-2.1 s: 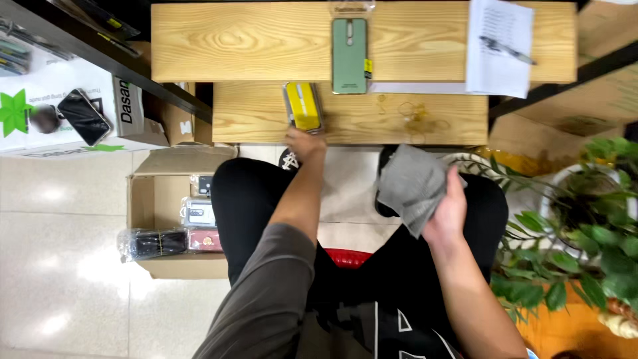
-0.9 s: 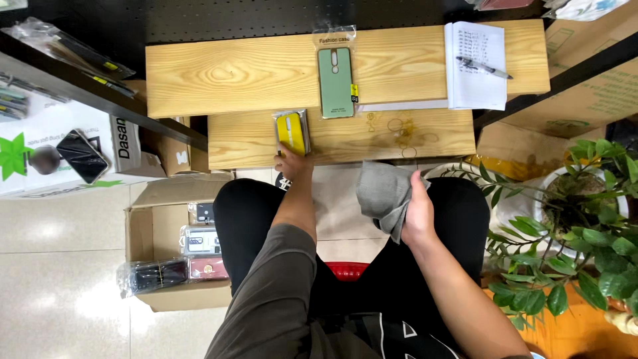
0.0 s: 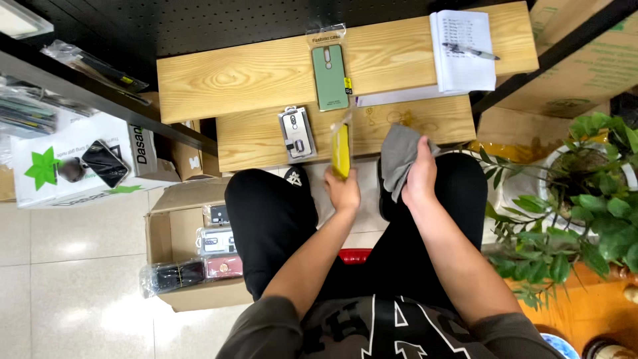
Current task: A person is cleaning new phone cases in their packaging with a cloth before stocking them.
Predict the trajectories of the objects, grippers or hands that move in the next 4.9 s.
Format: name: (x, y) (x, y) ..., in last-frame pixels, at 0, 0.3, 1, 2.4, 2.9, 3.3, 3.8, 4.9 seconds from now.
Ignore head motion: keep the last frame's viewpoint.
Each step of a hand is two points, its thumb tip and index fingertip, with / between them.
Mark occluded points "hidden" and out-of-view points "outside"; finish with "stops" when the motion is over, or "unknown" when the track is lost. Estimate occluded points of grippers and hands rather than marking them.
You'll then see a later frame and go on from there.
yellow phone case in clear plastic bag: (342, 148) (352, 168) (346, 229) (325, 220) (325, 224) (348, 249) (347, 227) (302, 224)
gray cleaning cloth: (399, 159) (385, 204) (401, 252) (345, 291) (406, 231) (355, 256) (346, 270) (395, 241)
left hand: (351, 169)/(328, 166) (362, 215)/(326, 188) (341, 257)/(336, 221) (313, 264)/(309, 209) (318, 255)/(295, 204) (342, 287)/(333, 225) (302, 249)/(333, 222) (301, 239)/(281, 201)
right hand: (420, 132)/(409, 133) (401, 168)/(386, 166) (365, 236)/(367, 221) (326, 329)/(318, 295) (430, 239)/(421, 212) (325, 299)/(320, 248) (324, 316)/(317, 266) (411, 241)/(402, 221)

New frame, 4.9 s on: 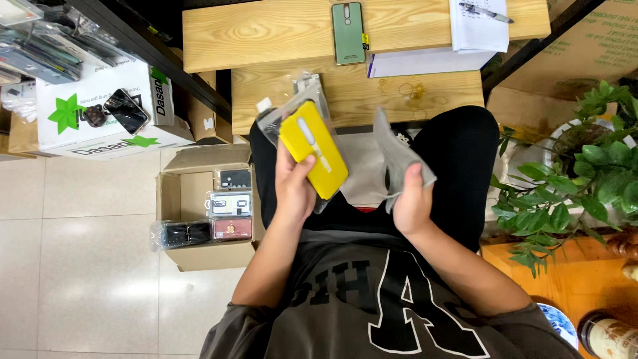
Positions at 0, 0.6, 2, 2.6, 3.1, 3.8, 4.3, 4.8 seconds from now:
yellow phone case in clear plastic bag: (311, 148) (346, 178) (327, 148) (354, 154) (313, 120) (301, 130) (300, 130) (280, 130)
gray cleaning cloth: (400, 160) (358, 140) (399, 154) (356, 157) (348, 188) (421, 150) (359, 178) (393, 163)
left hand: (310, 157)/(291, 125) (346, 193)/(335, 147) (323, 151)/(296, 115) (326, 157)/(337, 134) (279, 118)/(289, 87) (319, 153)/(311, 128) (319, 148)/(307, 125) (304, 145)/(288, 126)
right hand: (415, 154)/(406, 143) (351, 171)/(345, 130) (400, 149)/(395, 148) (336, 199)/(330, 158) (342, 224)/(327, 193) (453, 176)/(440, 148) (356, 210)/(349, 173) (424, 157)/(418, 148)

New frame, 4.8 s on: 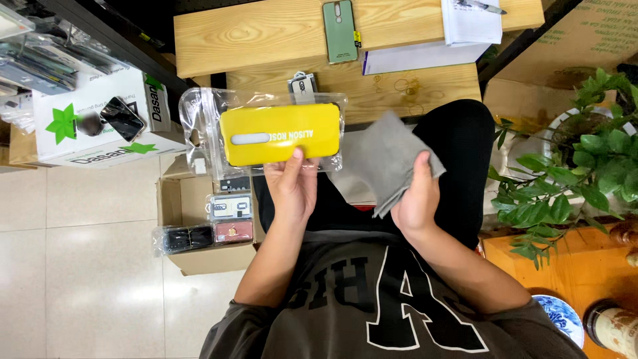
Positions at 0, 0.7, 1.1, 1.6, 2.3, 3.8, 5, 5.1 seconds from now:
yellow phone case in clear plastic bag: (273, 134) (300, 141) (279, 119) (310, 120) (353, 186) (333, 195) (348, 236) (346, 235)
gray cleaning cloth: (389, 162) (376, 161) (362, 183) (323, 181) (354, 131) (361, 170) stops
left hand: (298, 147)/(281, 129) (330, 157)/(316, 134) (299, 138)/(289, 120) (269, 140)/(319, 110) (340, 178)/(350, 156) (348, 201)/(358, 194) (356, 202)/(357, 168) (355, 209)/(355, 174)
right hand: (419, 155)/(414, 145) (371, 181)/(373, 150) (367, 174)/(362, 165) (318, 220)/(303, 186) (337, 169)/(328, 131) (347, 210)/(335, 178) (352, 221)/(337, 176) (338, 222)/(323, 179)

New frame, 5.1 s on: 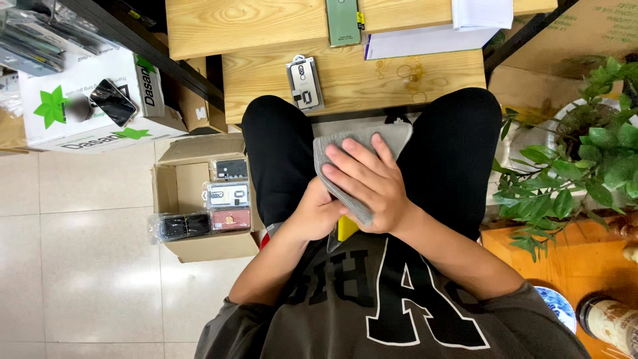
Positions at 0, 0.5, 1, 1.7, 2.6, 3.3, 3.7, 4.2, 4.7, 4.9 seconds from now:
yellow phone case in clear plastic bag: (345, 226) (349, 209) (345, 233) (335, 189) (333, 185) (273, 141) (304, 121) (314, 127) (327, 129) (326, 130)
gray cleaning cloth: (359, 163) (378, 158) (345, 165) (399, 134) (354, 152) (364, 196) (384, 173) (408, 155) (398, 170) (399, 171)
left hand: (354, 200)/(356, 164) (354, 207)/(352, 157) (350, 195)/(343, 144) (328, 179)/(319, 116) (318, 160)/(303, 102) (248, 127)/(205, 78) (308, 143)/(295, 115) (327, 161)/(329, 139) stops
right hand: (338, 214)/(323, 170) (379, 173)/(368, 137) (342, 218)/(325, 171) (422, 136)/(405, 123) (346, 181)/(342, 142) (368, 206)/(352, 189) (389, 144)/(388, 147) (386, 138)/(393, 128) (375, 162)/(384, 153) (371, 162)/(380, 154)

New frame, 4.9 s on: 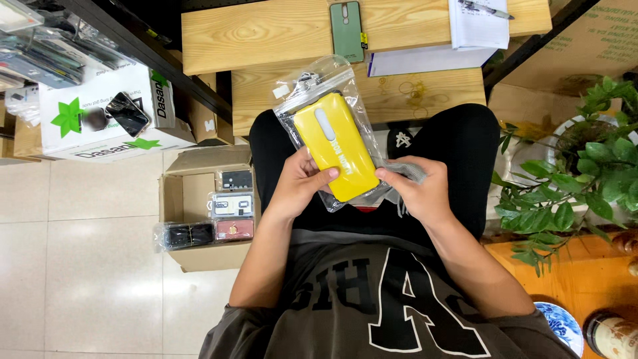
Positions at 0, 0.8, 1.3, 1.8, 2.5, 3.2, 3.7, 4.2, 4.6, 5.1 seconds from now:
yellow phone case in clear plastic bag: (332, 143) (328, 138) (299, 130) (284, 117) (348, 193) (321, 145) (292, 142) (322, 143) (320, 128) (349, 178)
gray cleaning cloth: (402, 182) (400, 170) (365, 161) (361, 203) (328, 134) (334, 189) (335, 208) (385, 188) (338, 181) (358, 143)
left hand: (337, 172)/(337, 155) (334, 166)/(341, 148) (336, 151)/(332, 137) (301, 131)/(292, 124) (325, 187)/(342, 183) (281, 145)/(323, 132) (257, 125)/(287, 106) (285, 131)/(298, 119) (276, 151)/(303, 125) (340, 189)/(339, 148)
right hand: (375, 174)/(384, 165) (378, 160)/(389, 157) (356, 183)/(359, 147) (367, 176)/(359, 185) (317, 185)/(308, 141) (321, 230)/(308, 193) (335, 244)/(320, 222) (366, 164)/(368, 152) (319, 228)/(312, 197) (334, 188)/(320, 149)

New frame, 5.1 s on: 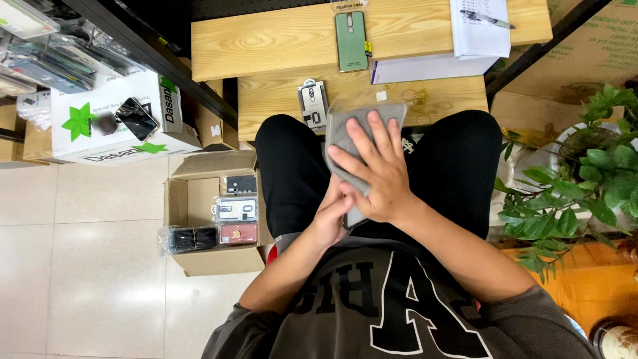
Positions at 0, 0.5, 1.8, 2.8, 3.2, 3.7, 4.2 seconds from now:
yellow phone case in clear plastic bag: (353, 179) (333, 158) (342, 163) (357, 201) (340, 222) (337, 183) hidden
gray cleaning cloth: (363, 145) (405, 126) (399, 138) (365, 142) (348, 160) (392, 153) (345, 165)
left hand: (344, 190)/(344, 150) (329, 194)/(323, 130) (334, 189)/(333, 139) (351, 203)/(342, 151) (339, 193)/(349, 171) (333, 179)/(339, 148) (343, 190)/(350, 157)
right hand: (339, 188)/(325, 150) (428, 120)/(411, 113) (417, 133)/(404, 124) (342, 177)/(339, 128) (331, 208)/(319, 168) (409, 146)/(392, 143) (322, 213)/(308, 172)

